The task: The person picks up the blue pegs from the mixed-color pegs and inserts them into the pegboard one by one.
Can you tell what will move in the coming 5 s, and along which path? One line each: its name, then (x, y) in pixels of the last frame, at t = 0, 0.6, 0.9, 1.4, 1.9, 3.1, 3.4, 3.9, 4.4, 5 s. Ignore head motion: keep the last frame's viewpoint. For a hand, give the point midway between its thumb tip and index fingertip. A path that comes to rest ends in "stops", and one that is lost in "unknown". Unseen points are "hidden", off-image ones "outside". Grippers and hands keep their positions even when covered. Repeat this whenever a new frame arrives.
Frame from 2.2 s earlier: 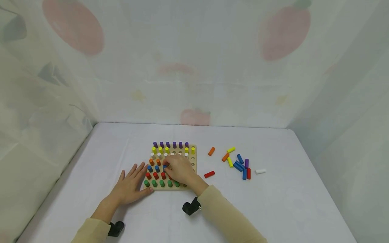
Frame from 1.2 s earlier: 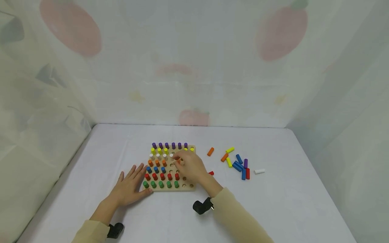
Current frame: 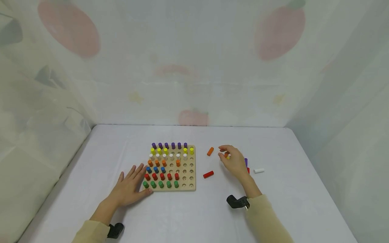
blue peg: (238, 158) (238, 158) (238, 158) (238, 158) (239, 157) (237, 154) (236, 151) (231, 149) (221, 149) (210, 152)
right hand: (215, 152) (232, 151) (236, 153) (237, 156) (236, 158) (235, 155) (235, 153) (228, 151) (218, 150) (205, 151)

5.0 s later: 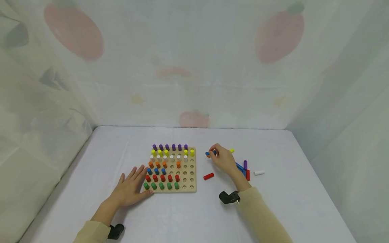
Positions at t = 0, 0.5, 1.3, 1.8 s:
blue peg: (210, 153) (202, 154) (183, 158) hidden
right hand: (205, 152) (197, 153) (179, 159) unknown

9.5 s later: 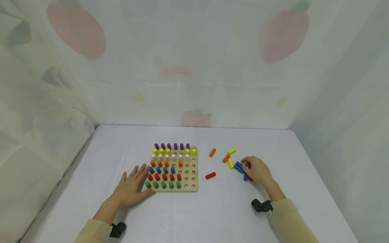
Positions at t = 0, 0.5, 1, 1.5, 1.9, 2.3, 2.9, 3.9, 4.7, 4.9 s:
blue peg: (241, 165) (241, 165) (240, 163) (238, 159) (231, 158) (223, 159) (206, 162) (185, 166) (181, 168) (181, 168)
right hand: (239, 166) (238, 167) (238, 166) (235, 161) (228, 160) (219, 159) (202, 162) (181, 165) (175, 168) (175, 168)

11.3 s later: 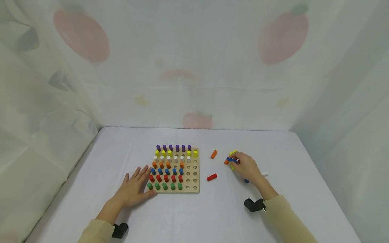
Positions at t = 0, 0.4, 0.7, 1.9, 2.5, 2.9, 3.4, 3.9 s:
blue peg: (232, 160) (224, 159) (216, 159) (199, 163) (192, 167) (190, 169) stops
right hand: (227, 162) (218, 160) (211, 160) (194, 165) (187, 168) (185, 171) (184, 172) (183, 174)

